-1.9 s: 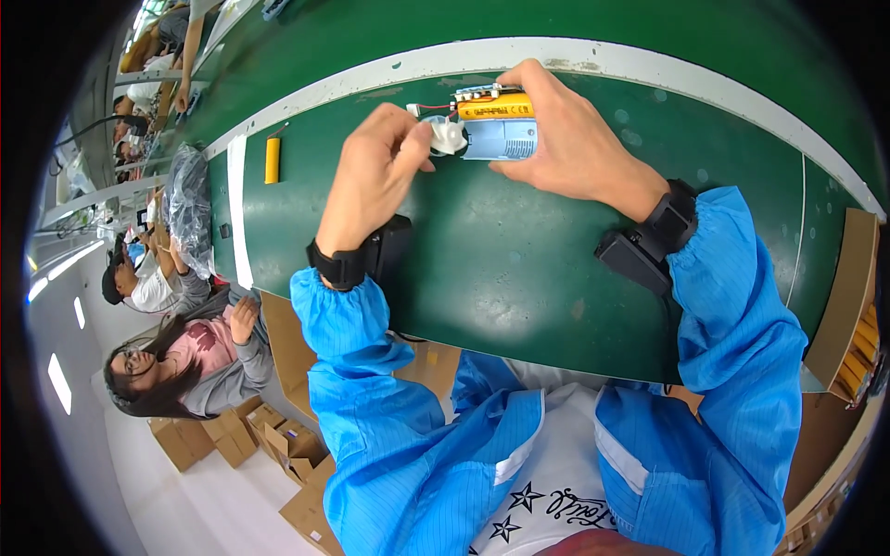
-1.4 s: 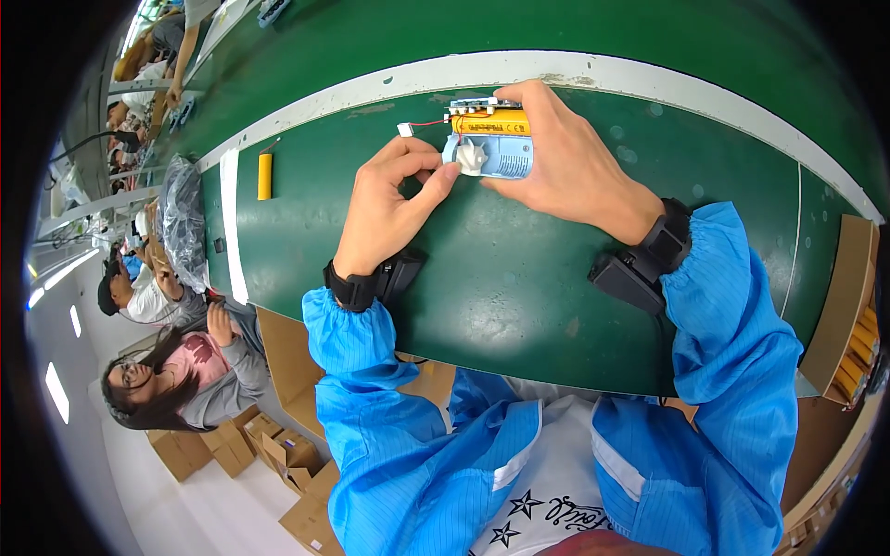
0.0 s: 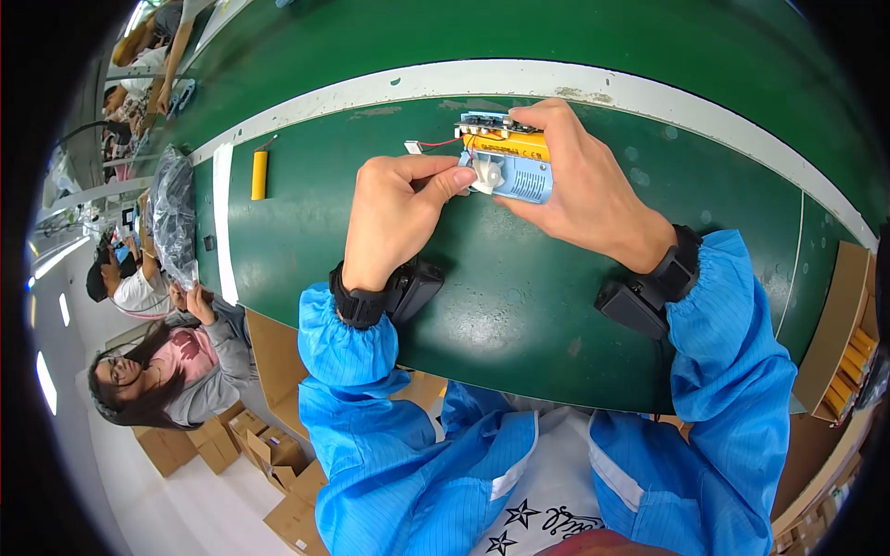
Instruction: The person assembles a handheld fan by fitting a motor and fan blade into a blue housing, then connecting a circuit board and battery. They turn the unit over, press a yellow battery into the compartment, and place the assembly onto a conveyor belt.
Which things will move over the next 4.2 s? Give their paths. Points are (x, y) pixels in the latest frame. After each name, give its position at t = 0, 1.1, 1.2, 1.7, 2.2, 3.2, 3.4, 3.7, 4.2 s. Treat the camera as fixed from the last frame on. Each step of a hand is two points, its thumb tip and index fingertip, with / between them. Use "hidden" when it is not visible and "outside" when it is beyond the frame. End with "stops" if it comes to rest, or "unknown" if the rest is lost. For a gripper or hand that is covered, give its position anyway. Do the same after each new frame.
light blue fan housing with battery and circuit board: (508, 157) (516, 161) (520, 159) (517, 164) (519, 166) (517, 163) (516, 165) (512, 169) (507, 177)
motor with white fan blade: (484, 174) (488, 178) (492, 175) (487, 180) (488, 184) (490, 179) (490, 182) (488, 187) (483, 194)
left hand: (469, 173)/(459, 167) (470, 181)/(465, 172) (472, 180)/(465, 172) (471, 182)/(464, 175) (470, 184)/(464, 177) (478, 181)/(469, 177) (476, 183)/(468, 180) (474, 194)/(463, 190) (469, 195)/(455, 194)
right hand: (508, 195)/(518, 112) (515, 201)/(523, 115) (516, 200)/(524, 113) (519, 202)/(523, 120) (520, 204)/(520, 125) (517, 199)/(523, 118) (518, 201)/(521, 120) (518, 207)/(515, 124) (512, 213)/(507, 129)

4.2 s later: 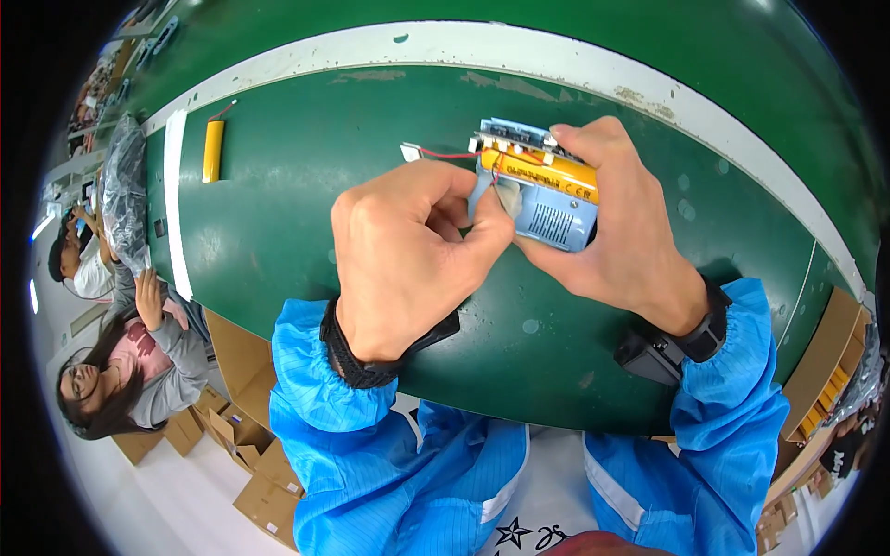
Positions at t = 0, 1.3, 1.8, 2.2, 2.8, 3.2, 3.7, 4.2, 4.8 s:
light blue fan housing with battery and circuit board: (538, 185) (551, 173) (555, 174) (539, 176) (543, 172) (537, 169) stops
left hand: (486, 201)/(467, 198) (462, 210)/(466, 174) (470, 215)/(469, 176) (488, 200)/(474, 177) (497, 177)/(483, 163) (488, 178)/(487, 156) (487, 176)/(482, 159) (493, 170)/(485, 155) (492, 200)/(503, 163)
right hand: (530, 225)/(556, 128) (530, 213)/(581, 122) (536, 212)/(587, 122) (536, 217)/(573, 132) (540, 207)/(574, 134) (534, 209)/(568, 129) (534, 211)/(562, 127) (520, 218)/(533, 163) (523, 215)/(543, 166)

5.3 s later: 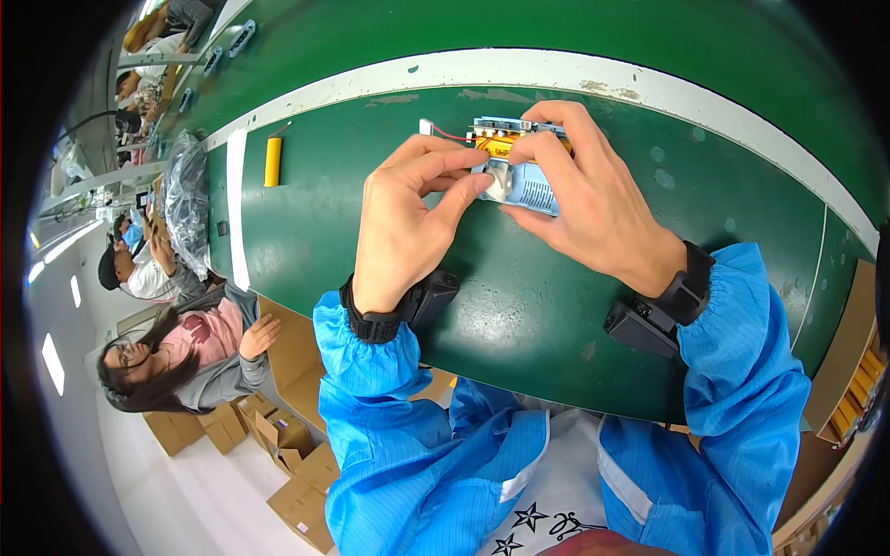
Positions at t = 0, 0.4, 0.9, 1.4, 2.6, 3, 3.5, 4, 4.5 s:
light blue fan housing with battery and circuit board: (517, 164) (518, 164) (515, 165) (520, 162) (542, 144) (527, 175) (535, 191) (527, 159) (527, 153)
motor with white fan blade: (495, 181) (495, 179) (493, 183) (497, 179) (525, 156) (536, 199) (532, 191) (529, 183) (509, 179)
left hand: (480, 180)/(480, 156) (477, 174)/(472, 158) (477, 182)/(470, 170) (480, 179)/(473, 164) (499, 205)/(475, 134) (531, 226)/(497, 129) (524, 228)/(513, 140) (509, 207)/(479, 113) (497, 197)/(472, 120)
right hand: (522, 201)/(524, 159) (521, 201)/(523, 158) (521, 206)/(520, 162) (522, 203)/(524, 158) (541, 198)/(544, 98) (556, 244)/(522, 112) (560, 237)/(524, 116) (554, 193)/(540, 98) (547, 180)/(535, 102)

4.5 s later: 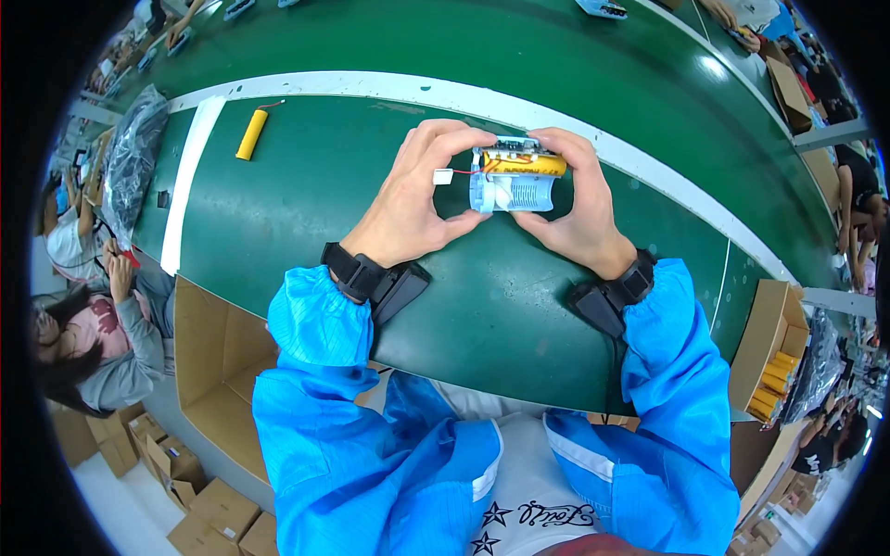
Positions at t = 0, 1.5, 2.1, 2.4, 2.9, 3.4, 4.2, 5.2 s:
light blue fan housing with battery and circuit board: (516, 175) (509, 179) (507, 181) (511, 179) (506, 183) (504, 186) (504, 201) (504, 200)
left hand: (477, 209)/(488, 138) (474, 213)/(483, 137) (476, 214)/(485, 142) (475, 212)/(488, 141) (478, 219)/(494, 147) (483, 224)/(509, 154) (498, 237)/(519, 167) (498, 236)/(519, 166)

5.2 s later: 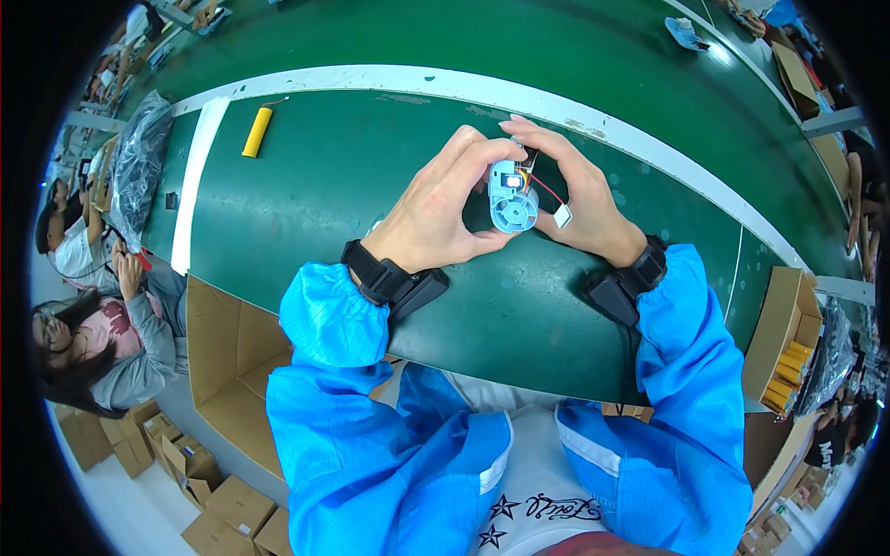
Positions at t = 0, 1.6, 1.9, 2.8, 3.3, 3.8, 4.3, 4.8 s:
light blue fan housing with battery and circuit board: (513, 190) (514, 193) (514, 193) (609, 197) (617, 224) (646, 230) (642, 207) (635, 209)
left hand: (508, 226)/(526, 156) (509, 229)/(527, 158) (509, 228)/(527, 158) (490, 191)/(483, 134) (474, 186)/(437, 194) (469, 181)/(432, 193) stops

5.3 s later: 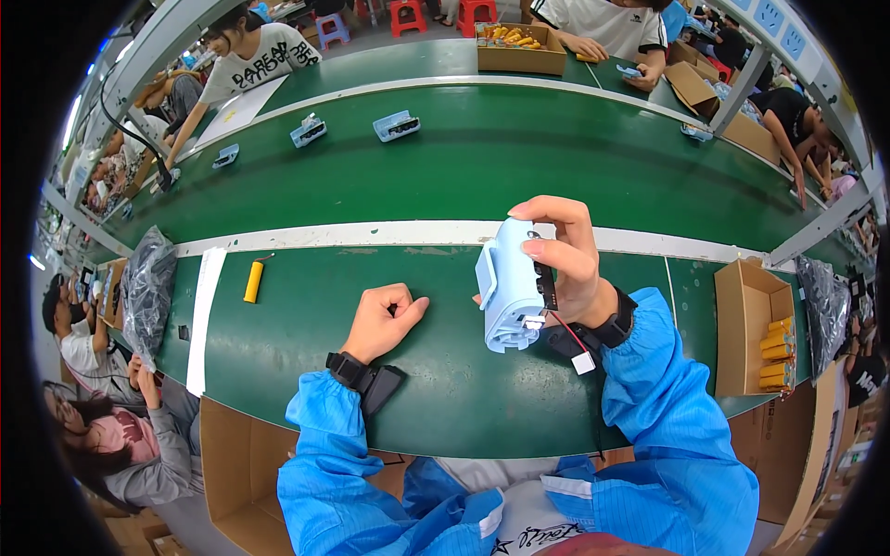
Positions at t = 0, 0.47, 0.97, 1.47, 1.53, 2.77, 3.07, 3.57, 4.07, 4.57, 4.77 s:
light blue fan housing with battery and circuit board: (515, 285) (518, 287) (520, 289) (520, 292) (520, 291) (507, 282) (494, 258) (493, 257) (490, 257) (475, 257) (477, 256)
motor with white fan blade: hidden hidden hidden hidden hidden (520, 293) (507, 268) (507, 263) (505, 263) (487, 261) (489, 261)
right hand: (482, 302)/(526, 245) (482, 303)/(529, 247) (488, 298)/(530, 250) (487, 300)/(528, 253) (487, 301)/(528, 253) (524, 277)/(486, 269) (509, 248)/(466, 255) (540, 260)/(502, 211) (521, 294)/(510, 244) (515, 300)/(507, 230) (522, 309)/(509, 236)

